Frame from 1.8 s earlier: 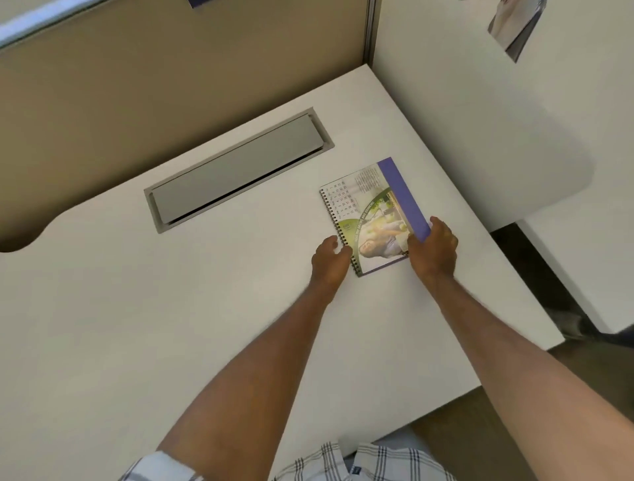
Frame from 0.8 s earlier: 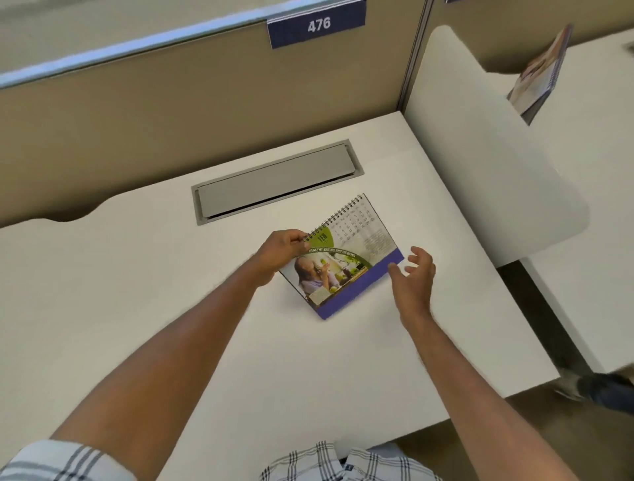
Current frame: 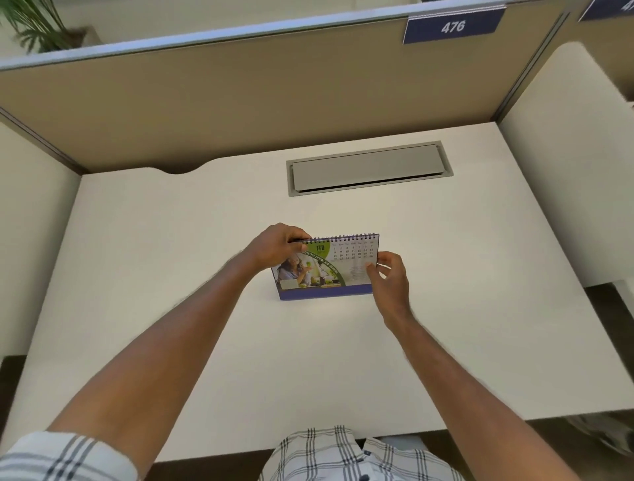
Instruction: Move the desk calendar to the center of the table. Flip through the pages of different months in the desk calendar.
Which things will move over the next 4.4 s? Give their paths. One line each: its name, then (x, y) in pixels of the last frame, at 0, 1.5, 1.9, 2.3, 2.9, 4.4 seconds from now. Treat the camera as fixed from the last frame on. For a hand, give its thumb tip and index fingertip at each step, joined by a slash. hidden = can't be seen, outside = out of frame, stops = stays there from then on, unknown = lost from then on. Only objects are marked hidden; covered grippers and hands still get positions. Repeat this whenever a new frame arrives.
spiral desk calendar with purple base: (327, 267) (312, 294) (314, 299) (314, 300) (314, 303) (320, 303)
left hand: (303, 246)/(311, 246) (266, 281)/(271, 278) (261, 286)/(265, 275) (261, 288)/(264, 274) (262, 281)/(276, 277) (276, 274)/(279, 276)
right hand: (373, 263)/(378, 257) (367, 293)/(369, 275) (371, 305)/(364, 284) (369, 305)/(370, 287) (376, 280)/(382, 271) (366, 278)/(374, 273)

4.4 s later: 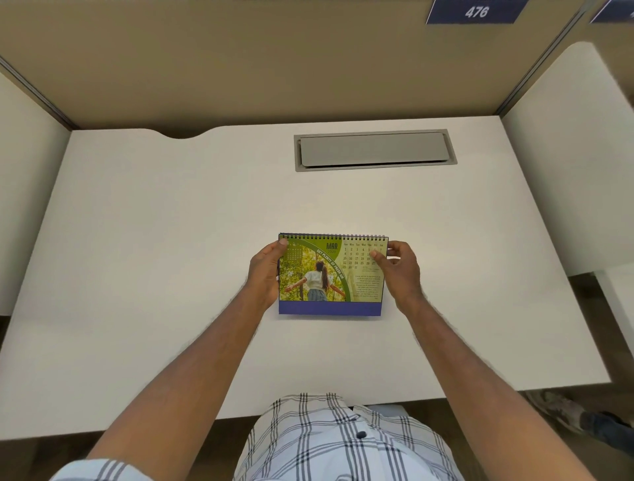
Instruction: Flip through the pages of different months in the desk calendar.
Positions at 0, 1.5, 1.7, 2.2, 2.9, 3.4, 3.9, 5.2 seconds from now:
left hand: (287, 244)/(290, 246) (288, 247)/(298, 249) (288, 249)/(299, 249) (288, 251)/(300, 255) (289, 243)/(296, 253) stops
right hand: (376, 253)/(383, 249) (391, 263)/(393, 264) (392, 262)/(392, 269) (411, 238)/(397, 240) (383, 252)/(385, 241) (391, 265)/(397, 252) (386, 286)/(392, 273) (388, 255)/(386, 233)

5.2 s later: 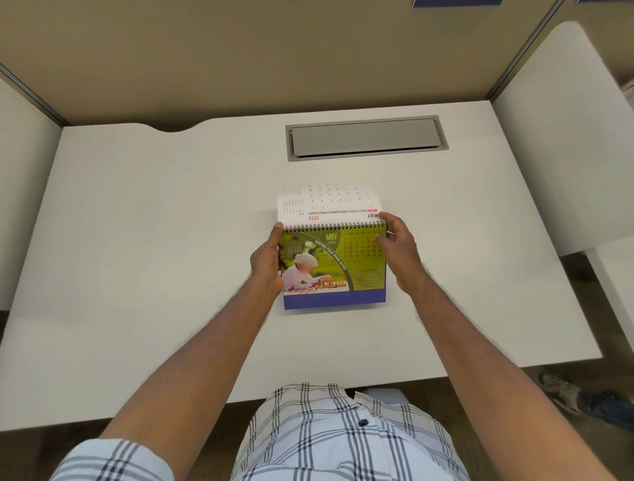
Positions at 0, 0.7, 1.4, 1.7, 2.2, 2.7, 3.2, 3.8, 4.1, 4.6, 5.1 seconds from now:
spiral desk calendar with purple base: (333, 265) (333, 265) (334, 264) (331, 266) (335, 268) (335, 269) (336, 269) (338, 270) (336, 269) (339, 272) (339, 277)
left hand: (284, 224)/(288, 237) (283, 237)/(282, 232) (283, 236)/(284, 235) (283, 240)/(287, 239) (286, 241)/(290, 237) (288, 241)/(290, 238) (288, 242)/(291, 239) (290, 243)/(293, 240) (286, 245)/(291, 242) (280, 250)/(298, 243) (292, 240)/(294, 247)
right hand: (380, 238)/(378, 216) (381, 236)/(381, 229) (381, 236)/(382, 228) (382, 244)/(385, 230) (381, 274)/(381, 256) (384, 272)/(388, 262) (383, 261)/(389, 259) (389, 251)/(385, 256) (396, 238)/(384, 240) (393, 238)/(394, 229) (386, 232)/(389, 232)

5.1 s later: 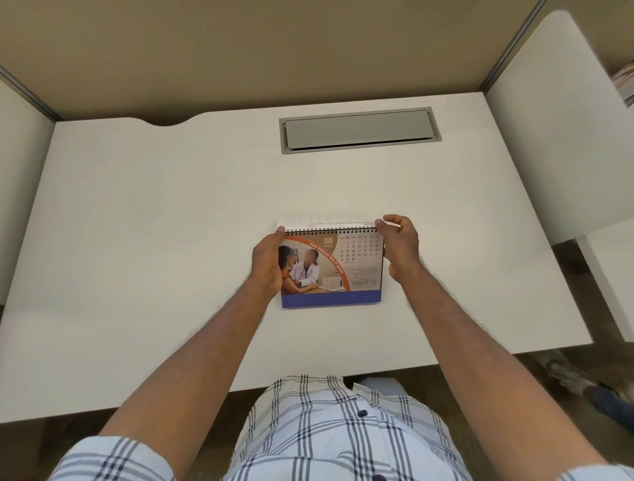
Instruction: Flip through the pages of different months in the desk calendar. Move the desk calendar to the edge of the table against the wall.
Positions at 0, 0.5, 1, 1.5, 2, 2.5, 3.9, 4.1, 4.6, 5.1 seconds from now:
spiral desk calendar with purple base: (332, 267) (330, 267) (326, 245) (319, 239) (321, 247) (323, 250) (110, 146) (101, 138) (98, 129) (103, 132)
left hand: (285, 230)/(288, 238) (282, 232)/(281, 237) (273, 218)/(271, 227) (267, 226)/(265, 220) (275, 241)/(268, 241) (284, 254)/(279, 248) (63, 164)/(65, 161) (61, 158)/(62, 154) (60, 145)/(60, 142) (78, 155)/(60, 146)
right hand: (378, 222)/(381, 222) (379, 239)/(376, 234) (376, 220)/(373, 213) (373, 225)/(371, 215) (369, 241)/(371, 244) (366, 263)/(362, 251) (146, 157)/(152, 148) (135, 144)/(138, 136) (132, 140)/(134, 127) (138, 139)/(145, 126)

